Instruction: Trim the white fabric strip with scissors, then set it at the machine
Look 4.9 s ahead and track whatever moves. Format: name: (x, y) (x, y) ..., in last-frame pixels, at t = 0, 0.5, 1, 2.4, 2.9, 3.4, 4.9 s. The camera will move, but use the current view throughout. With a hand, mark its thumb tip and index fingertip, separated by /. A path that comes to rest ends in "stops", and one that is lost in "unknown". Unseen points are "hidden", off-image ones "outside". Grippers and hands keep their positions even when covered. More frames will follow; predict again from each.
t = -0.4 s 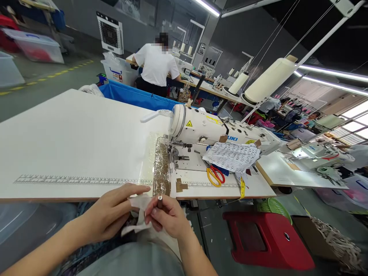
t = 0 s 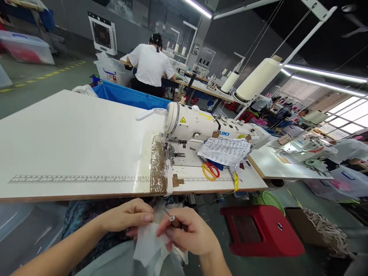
white fabric piece: (151, 242) (170, 228) (177, 200) (164, 184) (164, 184) (166, 181) (171, 169)
wooden-handled awl: (173, 220) (188, 205) (204, 190) hidden hidden (198, 222) (194, 204)
left hand: (153, 213)/(140, 229) (147, 208)/(154, 212) (164, 187)/(151, 196) (162, 164)/(165, 154) (164, 162)/(165, 151) (166, 159)/(167, 151) (166, 159)/(169, 156)
right hand: (164, 229)/(157, 238) (174, 213)/(165, 219) (192, 197)/(185, 205) unknown

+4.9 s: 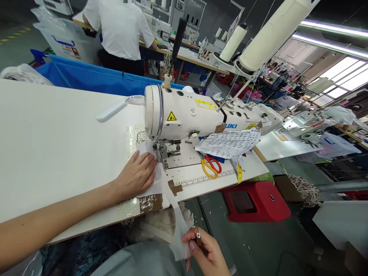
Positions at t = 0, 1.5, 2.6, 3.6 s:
white fabric piece: (163, 184) (155, 189) (155, 187) (126, 216)
wooden-handled awl: (198, 238) (171, 207) (172, 200) (163, 191)
left hand: (154, 172)/(159, 163) (151, 166)/(156, 157) (152, 169)/(158, 162) (149, 154)/(154, 155)
right hand: (189, 238)/(181, 243) (164, 211)/(158, 208) (164, 205)/(160, 203) (154, 200)/(141, 196)

